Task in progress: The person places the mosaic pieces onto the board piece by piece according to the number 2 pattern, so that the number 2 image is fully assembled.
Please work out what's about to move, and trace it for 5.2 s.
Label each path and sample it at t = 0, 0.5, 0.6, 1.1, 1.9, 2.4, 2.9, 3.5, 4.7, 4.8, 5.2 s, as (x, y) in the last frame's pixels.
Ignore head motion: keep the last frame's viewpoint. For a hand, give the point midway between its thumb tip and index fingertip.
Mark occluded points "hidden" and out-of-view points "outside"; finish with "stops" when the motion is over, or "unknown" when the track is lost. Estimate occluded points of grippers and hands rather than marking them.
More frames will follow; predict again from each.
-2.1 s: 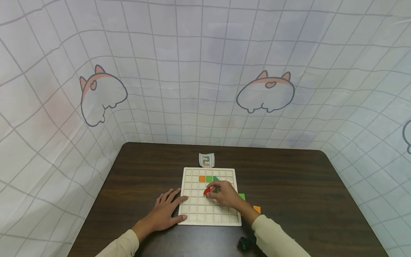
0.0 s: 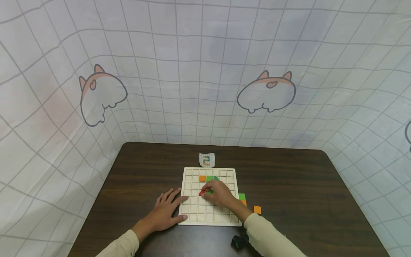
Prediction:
light green square mosaic tile: (242, 196) (242, 196) (242, 196) (243, 196) (243, 195) (244, 193) (244, 192) (244, 191) (229, 192) (226, 193) (219, 195)
right hand: (201, 191) (204, 189) (208, 188) (231, 188) (241, 190) (242, 189) (242, 190) (241, 190) (227, 190) (226, 191) (219, 194)

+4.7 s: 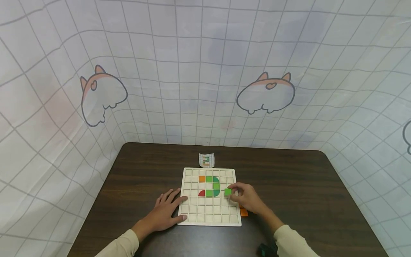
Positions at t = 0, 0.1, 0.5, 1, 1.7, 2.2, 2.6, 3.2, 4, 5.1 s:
light green square mosaic tile: (228, 192) (225, 193) (218, 195) (210, 198) (202, 201) stops
right hand: (227, 191) (225, 191) (218, 194) (209, 196) (201, 199) (201, 199) (200, 198) (201, 198) (201, 198) (238, 199)

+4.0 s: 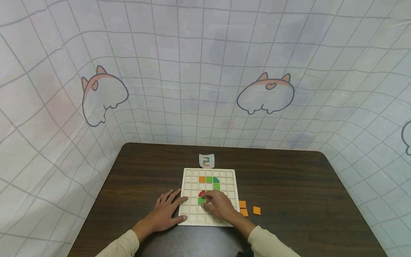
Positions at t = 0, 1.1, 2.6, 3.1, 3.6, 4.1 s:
orange square mosaic tile: (257, 211) hidden (257, 208) (257, 201) (246, 200) (232, 202)
right hand: (201, 198) (238, 199) (252, 205) (253, 198) (243, 198) (230, 200)

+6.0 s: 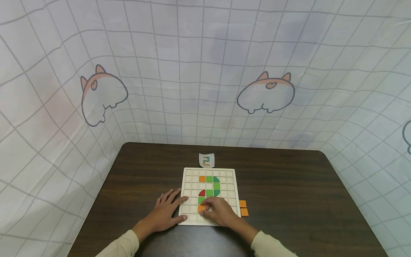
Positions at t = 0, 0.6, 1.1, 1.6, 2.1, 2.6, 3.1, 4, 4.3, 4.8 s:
right hand: (200, 206) (200, 205) (200, 206) (201, 206) (220, 202) (237, 204) (241, 207) (243, 211) (242, 212) (242, 205)

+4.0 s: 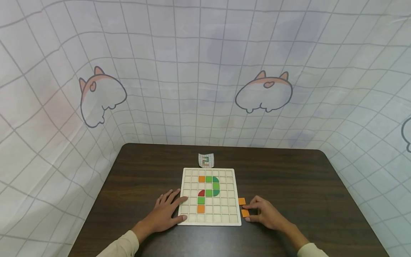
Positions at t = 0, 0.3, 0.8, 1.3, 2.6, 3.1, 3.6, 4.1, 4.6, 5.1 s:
orange square mosaic tile: (245, 213) (245, 213) (246, 208) (241, 205) (212, 210) (210, 208) stops
right hand: (242, 210) (241, 211) (242, 205) (237, 203) (208, 207) stops

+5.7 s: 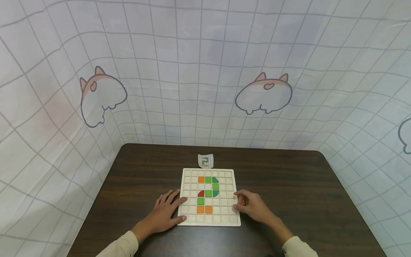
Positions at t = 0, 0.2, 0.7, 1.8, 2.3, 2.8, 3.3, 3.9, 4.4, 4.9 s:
orange square mosaic tile: (242, 201) (242, 201) (241, 201) (244, 196) (243, 197) (235, 198) (224, 202) (219, 205) (217, 208) (217, 208)
right hand: (231, 198) (238, 197) (237, 197) (240, 194) (238, 194) (231, 197) (221, 201) (216, 203) (214, 206) (214, 206)

